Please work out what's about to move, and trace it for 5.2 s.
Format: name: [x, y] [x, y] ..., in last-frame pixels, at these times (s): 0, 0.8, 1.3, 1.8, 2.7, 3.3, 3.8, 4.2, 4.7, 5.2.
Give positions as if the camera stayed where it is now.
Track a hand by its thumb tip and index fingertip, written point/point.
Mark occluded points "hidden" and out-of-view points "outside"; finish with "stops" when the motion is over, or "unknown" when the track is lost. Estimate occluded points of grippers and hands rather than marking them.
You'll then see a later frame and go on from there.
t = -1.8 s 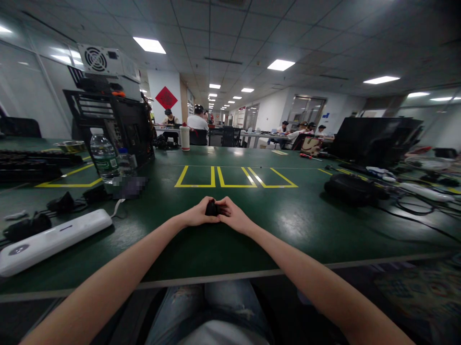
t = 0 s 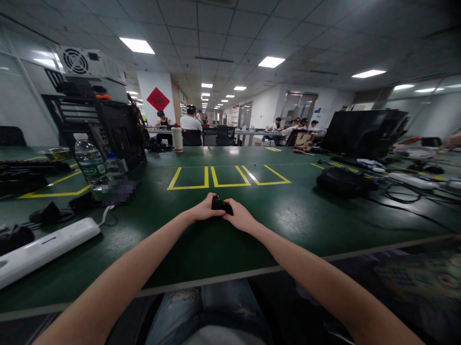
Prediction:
black computer mouse: [220, 205] [189, 242] [41, 285] [165, 218] [213, 207] stops
left hand: [224, 213]/[220, 198] [196, 255]/[198, 228] [61, 287]/[73, 255] [174, 228]/[176, 212] [220, 217]/[221, 197] [219, 216]/[215, 192] [218, 216]/[220, 195] [216, 216]/[218, 198] stops
right hand: [223, 216]/[223, 203] [195, 249]/[201, 230] [43, 291]/[56, 270] [179, 217]/[178, 208] [217, 210]/[217, 200] [214, 212]/[216, 201] [217, 205]/[219, 200] [216, 213]/[217, 203] [215, 210]/[214, 202] [215, 207]/[214, 201]

